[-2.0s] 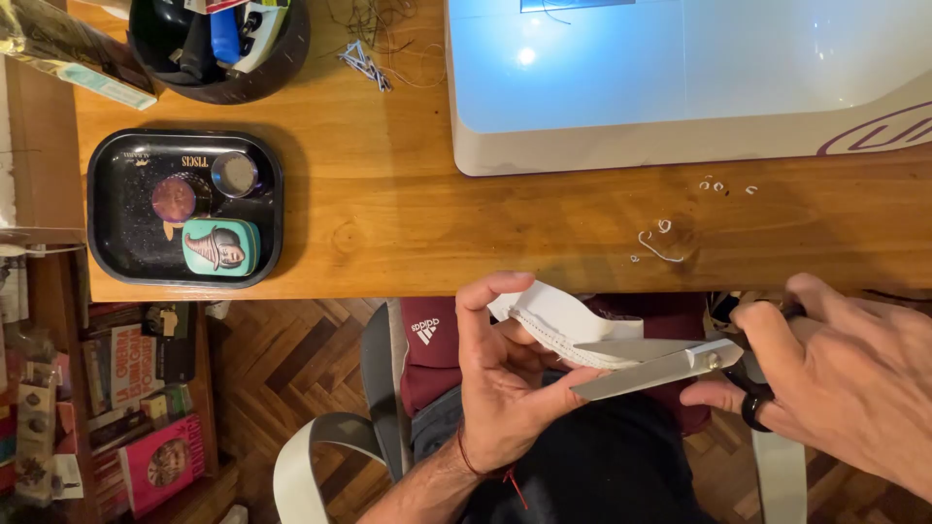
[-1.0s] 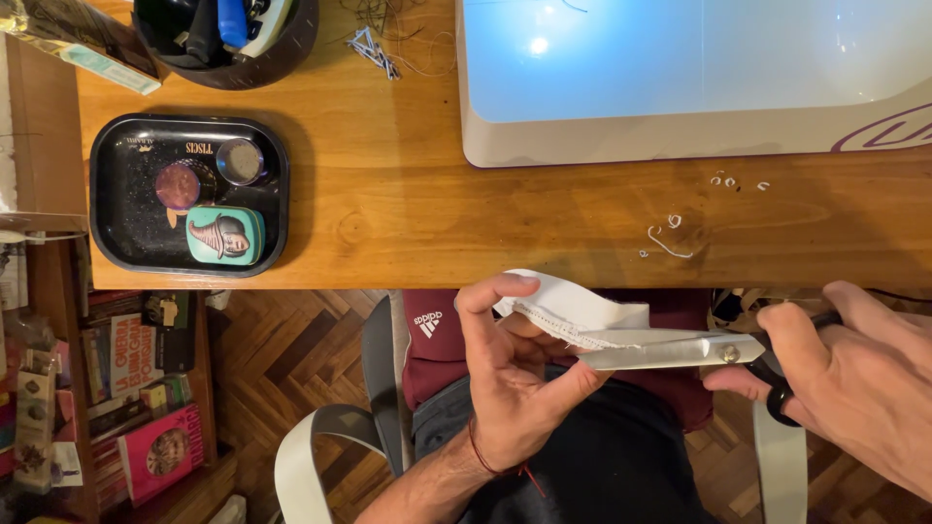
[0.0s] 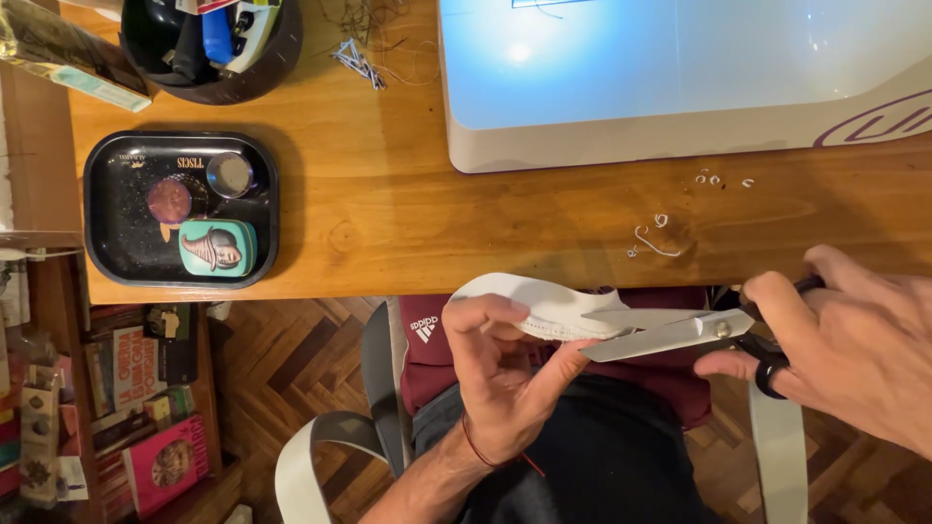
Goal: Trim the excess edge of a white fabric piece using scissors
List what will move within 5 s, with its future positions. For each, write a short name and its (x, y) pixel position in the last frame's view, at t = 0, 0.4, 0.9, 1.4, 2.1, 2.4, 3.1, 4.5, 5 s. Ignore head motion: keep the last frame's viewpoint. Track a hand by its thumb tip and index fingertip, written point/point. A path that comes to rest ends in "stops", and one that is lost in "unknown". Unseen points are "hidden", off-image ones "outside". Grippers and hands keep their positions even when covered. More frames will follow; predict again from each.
white fabric piece with leopard-print band: (546, 306) (542, 316) (536, 318) (537, 320) (537, 321) (532, 306) (564, 278) (665, 346) (566, 326)
large black-handled scissors: (718, 326) (715, 342) (721, 341) (729, 348) (733, 349) (721, 334) (768, 297) (860, 374) (837, 335)
left hand: (589, 350)/(516, 317) (571, 360)/(503, 358) (578, 355)/(504, 371) (585, 361)/(500, 384) (590, 357)/(499, 392) (593, 342)/(517, 354) (594, 314)/(515, 296) (626, 359)/(680, 314) (551, 343)/(562, 327)
right hand: (700, 375)/(785, 301) (697, 381)/(795, 313) (710, 377)/(801, 321) (719, 397)/(798, 326) (718, 386)/(807, 333) (707, 390)/(793, 331) (723, 388)/(767, 357) (724, 398)/(739, 387) (699, 367)/(773, 345)

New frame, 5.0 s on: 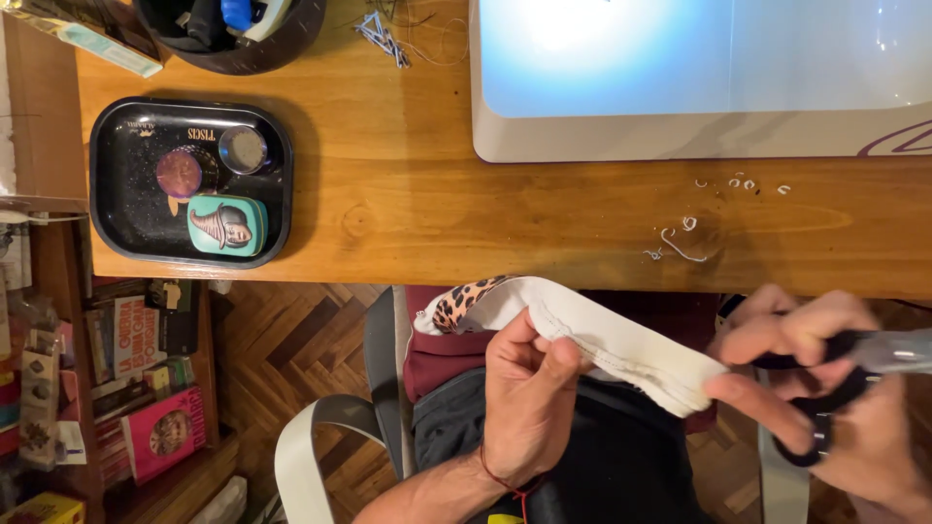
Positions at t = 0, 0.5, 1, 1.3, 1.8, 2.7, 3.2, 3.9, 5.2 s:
white fabric piece with leopard-print band: (582, 327) (560, 304) (537, 294) (534, 289) (541, 279) (537, 275) (539, 264) (533, 279) (530, 284)
large black-handled scissors: (871, 357) (762, 395) (715, 369) (717, 364) (725, 360) (726, 353) (780, 283) (705, 336) (711, 341)
left hand: (566, 345)/(577, 328) (602, 365)/(550, 283) (605, 372)/(523, 252) (599, 363)/(518, 249) (604, 358)/(524, 254) (615, 350)/(540, 259) (615, 329)/(572, 273) (595, 327)/(573, 293) (602, 337)/(573, 281)
right hand: (719, 378)/(800, 362) (664, 420)/(747, 387) (689, 425)/(766, 336) (692, 424)/(775, 342) (705, 414)/(795, 351) (716, 401)/(792, 345) (754, 361)/(774, 351) (681, 400)/(754, 313) (697, 410)/(761, 325)

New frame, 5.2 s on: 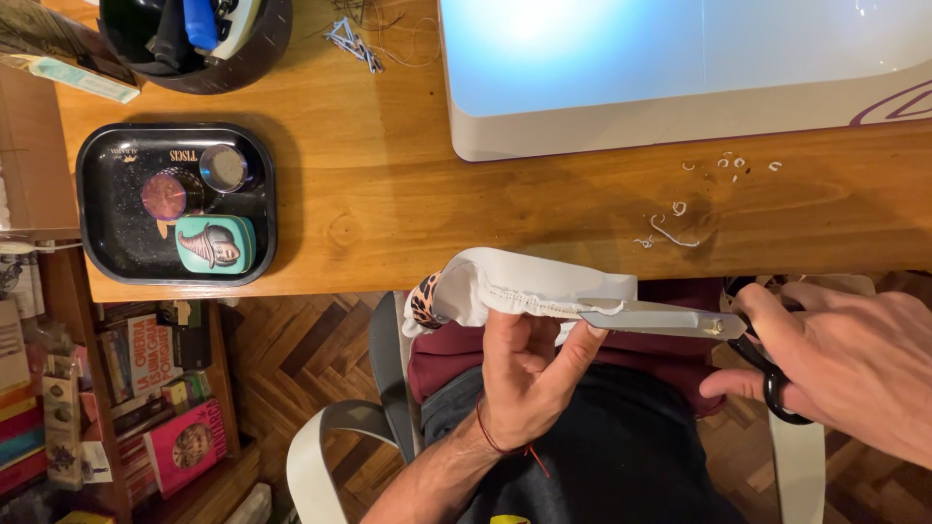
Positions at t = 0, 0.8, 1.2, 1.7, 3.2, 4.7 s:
white fabric piece with leopard-print band: (521, 282) (536, 263) (553, 278) (557, 296) (513, 296) (526, 259)
large black-handled scissors: (714, 326) (722, 295) (834, 283) (799, 225) (714, 340) (707, 307)
left hand: (597, 332)/(564, 277) (598, 308)/(571, 262) (611, 326)/(594, 281) (618, 346)/(609, 309) (595, 353)/(562, 303) (613, 297)/(598, 291)
right hand: (704, 397)/(764, 306) (713, 401)/(727, 346) (724, 365)/(711, 276) (659, 322)/(739, 284) (695, 413)/(756, 304) (702, 385)/(739, 319)

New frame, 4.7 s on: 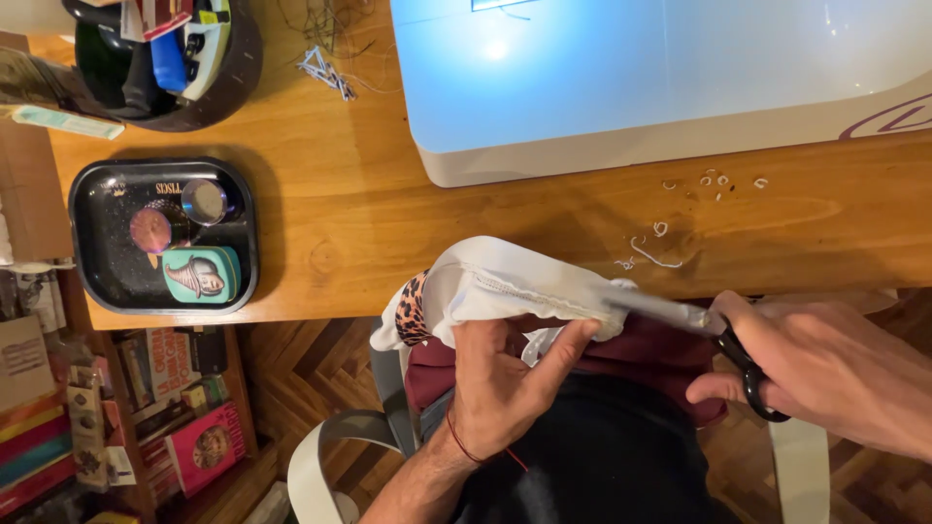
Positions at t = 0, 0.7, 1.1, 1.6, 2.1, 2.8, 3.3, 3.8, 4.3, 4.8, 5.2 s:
white fabric piece with leopard-print band: (502, 285) (548, 321) (519, 340) (480, 326) (485, 318) (479, 325) (476, 328) (480, 305) (487, 279) (500, 319) (475, 333)
large black-handled scissors: (702, 320) (802, 317) (786, 325) (696, 345) (699, 348) (710, 350) (721, 346) (707, 330) (765, 273) (820, 294) (697, 353)
left hand: (590, 324)/(576, 316) (638, 398)/(635, 358) (577, 384)/(546, 286) (565, 374)/(551, 345) (576, 366)/(561, 335) (570, 365)/(548, 314) (572, 362)/(543, 306) (587, 333)/(575, 289) (572, 315)/(539, 250) (560, 354)/(564, 328) (565, 368)/(559, 346)
right hand: (696, 400)/(735, 333) (675, 393)/(732, 338) (649, 370)/(727, 351) (662, 388)/(738, 297) (674, 407)/(743, 315) (696, 411)/(773, 336) (712, 411)/(782, 332) (706, 406)/(749, 302) (717, 363)/(759, 352) (657, 344)/(737, 318) (652, 404)/(730, 310)

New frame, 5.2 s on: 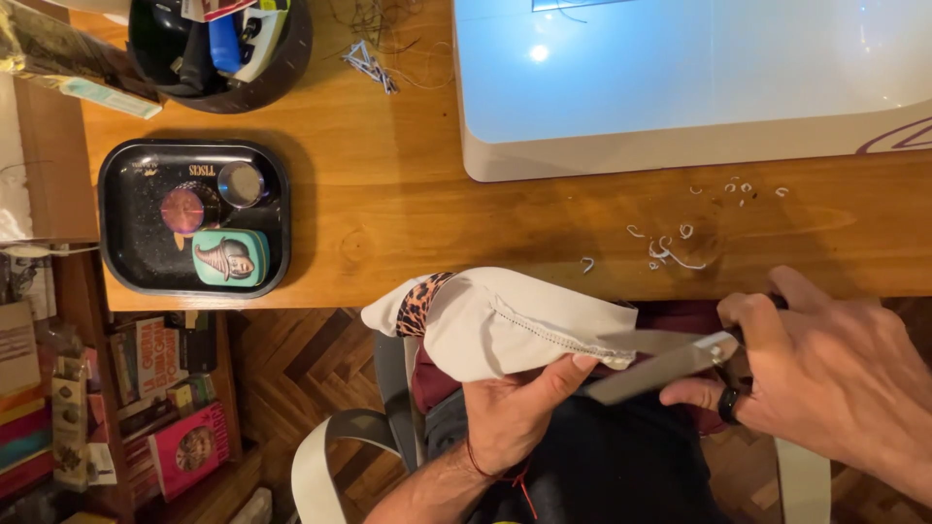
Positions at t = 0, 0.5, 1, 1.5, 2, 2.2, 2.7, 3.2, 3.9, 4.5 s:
white fabric piece with leopard-print band: (502, 322) (507, 318) (506, 318) (501, 321) (504, 298) (506, 295) (507, 308) (509, 309) (515, 306) (534, 333)
large black-handled scissors: (712, 351) (699, 349) (704, 348) (713, 347) (721, 303) (767, 264) (707, 345) (707, 345) (781, 259) (843, 315)
left hand: (593, 357)/(587, 336) (596, 356)/(591, 329) (593, 355)/(590, 318) (595, 359)/(576, 317) (599, 328)/(589, 302) (596, 326)/(587, 306) (607, 351)/(603, 323) (608, 346)/(600, 307) (618, 333)/(611, 321) (609, 365)/(605, 337)
right hand: (668, 400)/(744, 310) (674, 412)/(745, 319) (683, 411)/(754, 322) (697, 404)/(774, 337) (709, 401)/(730, 353) (729, 350)/(766, 336) (673, 401)/(743, 317) (675, 404)/(748, 318) (736, 344)/(778, 343) (677, 373)/(757, 340)

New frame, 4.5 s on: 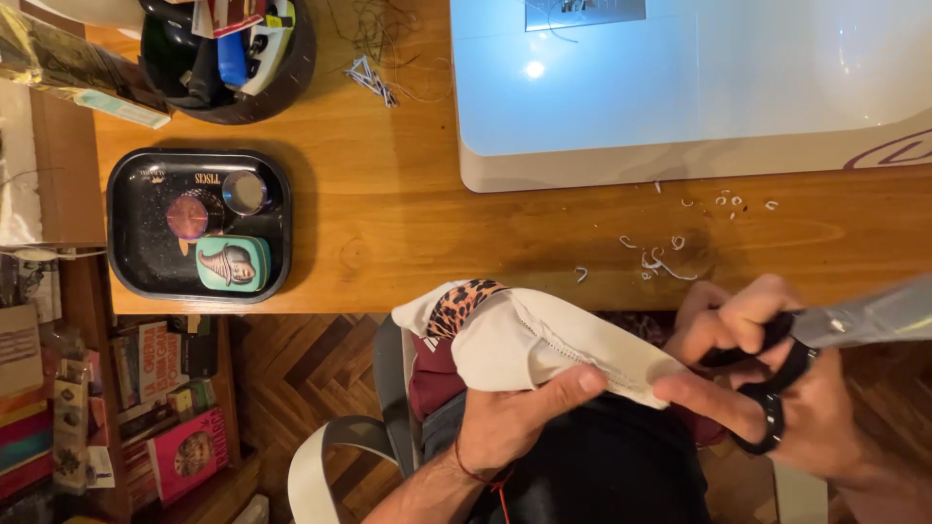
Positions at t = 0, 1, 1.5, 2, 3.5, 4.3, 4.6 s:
white fabric piece with leopard-print band: (527, 339) (497, 340) (491, 335) (485, 354) (504, 315) (500, 320) (501, 329)
large black-handled scissors: (827, 326) (692, 362) (697, 360) (717, 363) (702, 351) (702, 357) (707, 357)
left hand: (599, 372)/(597, 344) (591, 374)/(560, 299) (589, 360)/(559, 291) (592, 377)/(576, 300) (608, 351)/(590, 314) (604, 346)/(556, 280) (600, 352)/(558, 285)
right hand: (666, 382)/(745, 350) (667, 422)/(725, 333) (676, 424)/(739, 332) (708, 424)/(773, 343) (668, 413)/(737, 324) (680, 429)/(748, 350) (691, 425)/(752, 338)

